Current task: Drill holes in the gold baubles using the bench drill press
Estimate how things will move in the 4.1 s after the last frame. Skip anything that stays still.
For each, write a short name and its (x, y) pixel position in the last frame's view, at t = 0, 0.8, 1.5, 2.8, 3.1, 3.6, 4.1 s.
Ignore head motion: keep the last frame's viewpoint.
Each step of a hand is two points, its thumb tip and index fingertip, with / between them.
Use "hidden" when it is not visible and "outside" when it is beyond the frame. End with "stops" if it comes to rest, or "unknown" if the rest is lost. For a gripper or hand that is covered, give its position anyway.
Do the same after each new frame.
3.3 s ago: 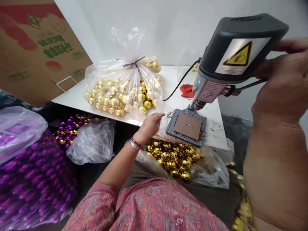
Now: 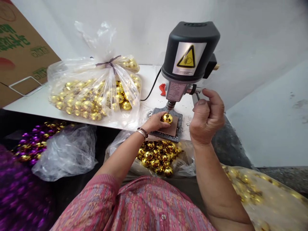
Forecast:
drill press feed lever with red knob: (198, 98) (204, 88) (200, 89) (204, 80) (203, 80) (204, 80) (204, 93)
gold bauble: (167, 119) (159, 141) hidden hidden hidden hidden hidden
gold bauble: hidden hidden (128, 105) (159, 117) (161, 117) (167, 119) (167, 119)
left hand: (169, 126)/(169, 116) (160, 148)/(161, 131) (131, 109)/(128, 102) (164, 121)/(162, 116) (164, 122)/(161, 114) (169, 125)/(169, 116) (169, 126)/(169, 115)
right hand: (202, 102)/(202, 91) (220, 58)/(210, 60) (219, 70)/(208, 71) (223, 40)/(219, 51) (226, 36)/(223, 49) (227, 31)/(223, 49) (211, 89)/(220, 70)

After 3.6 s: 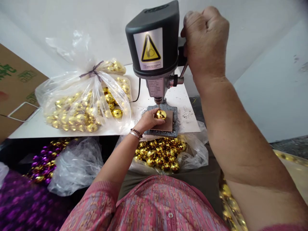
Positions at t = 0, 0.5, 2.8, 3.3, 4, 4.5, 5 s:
drill press feed lever with red knob: (184, 69) (181, 84) hidden (183, 76) (186, 69) (184, 70) (183, 76)
gold bauble: hidden hidden (121, 112) (113, 116) (152, 117) (159, 116) (161, 116)
left hand: (164, 122)/(163, 113) (164, 122)/(163, 111) (121, 115)/(121, 112) (114, 119)/(116, 108) (155, 118)/(154, 117) (162, 121)/(160, 111) (164, 123)/(161, 110)
right hand: (192, 10)/(193, 30) (187, 78)/(190, 56) unknown

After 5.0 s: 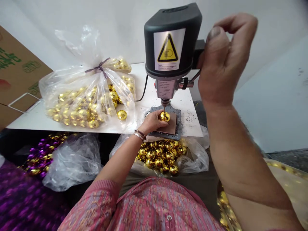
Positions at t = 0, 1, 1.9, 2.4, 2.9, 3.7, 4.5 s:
drill press feed lever with red knob: (194, 79) (191, 94) hidden hidden (199, 72) hidden (197, 83)
gold bauble: (165, 117) (165, 117) (162, 137) hidden hidden hidden hidden
gold bauble: (122, 116) (122, 116) (122, 116) (123, 113) (131, 115) (160, 116) (164, 118)
left hand: (167, 124)/(165, 111) (168, 124)/(167, 115) (162, 143)/(163, 126) (123, 117)/(124, 110) (131, 118)/(134, 112) (164, 121)/(161, 113) (167, 124)/(164, 111)

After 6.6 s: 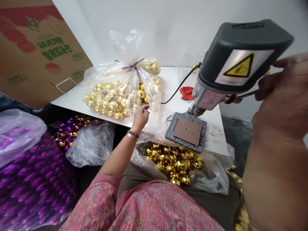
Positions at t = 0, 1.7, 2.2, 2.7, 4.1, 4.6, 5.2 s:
drill press feed lever with red knob: (250, 94) hidden hidden (251, 97) hidden (255, 85) (247, 101)
gold bauble: hidden hidden (148, 116) (145, 116) (183, 123) (188, 126) (189, 125)
left hand: (148, 113)/(151, 107) (144, 106)/(141, 103) (151, 121)/(154, 116) (151, 119)/(146, 110) (186, 129)/(185, 121) (187, 132)/(190, 120) (188, 132)/(191, 122)

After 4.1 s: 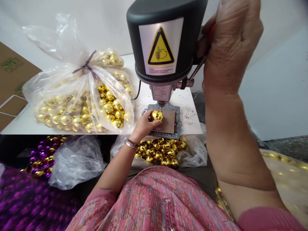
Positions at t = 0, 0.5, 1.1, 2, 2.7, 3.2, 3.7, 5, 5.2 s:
drill press feed lever with red knob: hidden (199, 66) (189, 90) (188, 95) (193, 82) (189, 85) (192, 83) (195, 77) (195, 75)
gold bauble: (156, 117) (163, 117) (163, 117) (163, 117) (155, 144) hidden hidden hidden hidden
gold bauble: hidden hidden hidden hidden hidden (124, 116) (120, 118) (162, 117) (163, 117)
left hand: (160, 122)/(158, 113) (163, 123)/(163, 110) (163, 123)/(164, 113) (164, 124)/(165, 116) (153, 143)/(152, 129) (127, 120)/(130, 116) (125, 120)/(121, 112) (164, 123)/(163, 112) (164, 123)/(163, 112)

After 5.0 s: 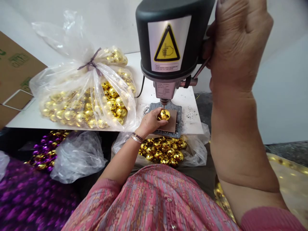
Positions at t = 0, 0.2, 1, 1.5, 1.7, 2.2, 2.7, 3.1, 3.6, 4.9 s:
drill press feed lever with red knob: (199, 74) (200, 73) (191, 91) (190, 95) (193, 90) (193, 83) (193, 85) (192, 86) (191, 85) (201, 68)
gold bauble: (164, 116) (164, 115) (165, 115) (165, 116) (165, 116) (156, 130) (153, 137) hidden hidden hidden
left hand: (165, 121)/(165, 111) (166, 122)/(165, 111) (167, 122)/(165, 111) (167, 122)/(166, 111) (167, 122)/(165, 112) (157, 137)/(157, 126) (154, 145)/(154, 130) (143, 136)/(142, 125) (122, 112)/(122, 112) (163, 117)/(160, 112)

